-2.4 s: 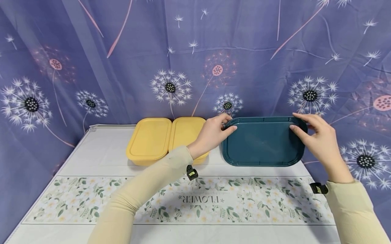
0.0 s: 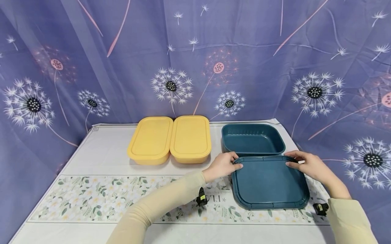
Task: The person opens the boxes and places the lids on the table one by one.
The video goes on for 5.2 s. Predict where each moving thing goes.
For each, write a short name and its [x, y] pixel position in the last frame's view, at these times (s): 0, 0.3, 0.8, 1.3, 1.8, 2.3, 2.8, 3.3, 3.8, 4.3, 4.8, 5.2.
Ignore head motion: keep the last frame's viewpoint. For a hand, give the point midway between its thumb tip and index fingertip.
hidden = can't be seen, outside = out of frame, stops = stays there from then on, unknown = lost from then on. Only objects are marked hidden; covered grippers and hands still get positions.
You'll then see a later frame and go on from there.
dark teal lid: [270, 182] [269, 185] [267, 187] [268, 185] [267, 185] [267, 183] [266, 183] [265, 183] [262, 188] stops
left hand: [243, 163] [242, 165] [242, 167] [242, 168] [242, 169] [243, 168] [243, 168] [243, 168] [239, 167] [227, 156] [202, 143] [188, 141]
right hand: [287, 158] [286, 161] [284, 164] [283, 166] [284, 166] [284, 166] [285, 166] [285, 166] [287, 164] [284, 149] [263, 140] [245, 140]

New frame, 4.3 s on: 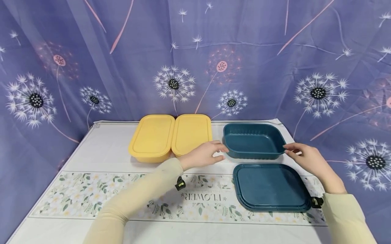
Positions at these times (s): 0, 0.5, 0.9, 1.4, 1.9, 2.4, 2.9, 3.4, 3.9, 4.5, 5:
yellow lid: [192, 134] [192, 134] [192, 134] [192, 134] [192, 134] [192, 134] [192, 134] [192, 134] [192, 135] [187, 135] [183, 134]
yellow box base: [177, 155] [177, 155] [177, 155] [177, 155] [177, 155] [177, 155] [190, 162] [189, 163] [189, 161] [186, 160] [180, 159]
yellow box with lid: [152, 138] [152, 138] [152, 138] [152, 138] [152, 138] [152, 138] [152, 138] [152, 138] [152, 138] [147, 137] [143, 137]
left hand: [229, 155] [204, 142] [189, 139] [185, 144] [184, 149] [184, 151] [182, 153] [182, 154] [182, 154] [176, 154] [172, 155]
right hand: [286, 149] [265, 140] [248, 140] [230, 143] [220, 147] [212, 150] [205, 154] [205, 154] [205, 154] [200, 154] [197, 155]

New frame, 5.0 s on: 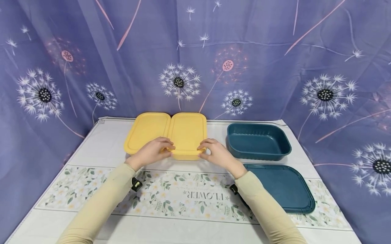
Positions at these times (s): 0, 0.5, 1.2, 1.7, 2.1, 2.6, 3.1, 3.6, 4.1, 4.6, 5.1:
yellow lid: [188, 133] [189, 134] [192, 138] [192, 138] [193, 138] [193, 139] [189, 138] [185, 138] [186, 139] [186, 138] [185, 135]
yellow box base: [186, 157] [190, 159] [196, 162] [196, 163] [196, 163] [198, 163] [195, 163] [192, 162] [188, 162] [187, 160] [187, 156]
yellow box with lid: [147, 134] [148, 135] [148, 135] [148, 135] [148, 135] [147, 134] [140, 135] [134, 137] stops
left hand: [176, 153] [180, 156] [188, 162] [179, 150] [179, 146] [180, 149] [180, 151] [179, 153] [175, 147] stops
right hand: [200, 153] [205, 154] [211, 157] [208, 158] [208, 159] [211, 157] [213, 151] [212, 148] [200, 159] [201, 157] [202, 152]

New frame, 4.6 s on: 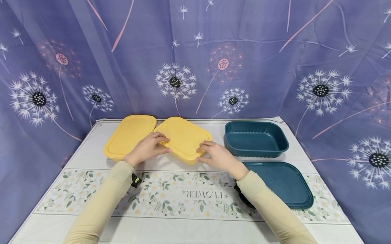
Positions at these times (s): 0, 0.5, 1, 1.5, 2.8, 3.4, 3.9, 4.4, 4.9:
yellow box base: [185, 160] [185, 156] [186, 154] [189, 153] stops
left hand: [172, 146] [173, 144] [176, 144] [182, 149] [178, 145] [167, 142] [171, 151] stops
right hand: [199, 157] [200, 152] [203, 149] [212, 146] [210, 149] stops

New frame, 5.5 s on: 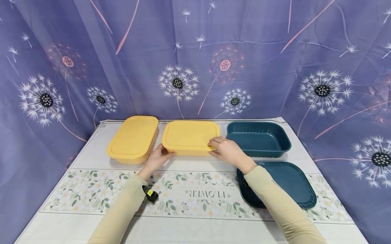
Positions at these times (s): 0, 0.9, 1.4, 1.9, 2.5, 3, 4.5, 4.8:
right hand: [210, 150] [210, 149] [210, 147] [210, 144] [211, 141] [212, 135] [211, 139] [211, 139]

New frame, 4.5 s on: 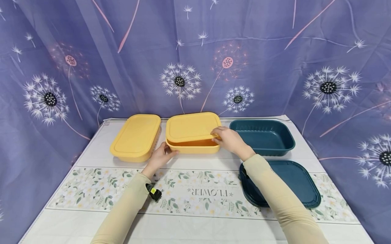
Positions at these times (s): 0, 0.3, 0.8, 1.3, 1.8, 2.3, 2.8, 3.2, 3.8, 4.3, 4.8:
left hand: [177, 147] [176, 147] [175, 147] [170, 141] [170, 125] [180, 134] [184, 137] [184, 137] [183, 137] [182, 136] [181, 133]
right hand: [213, 137] [213, 138] [213, 138] [214, 136] [221, 128] [218, 133] [216, 134] [214, 134] stops

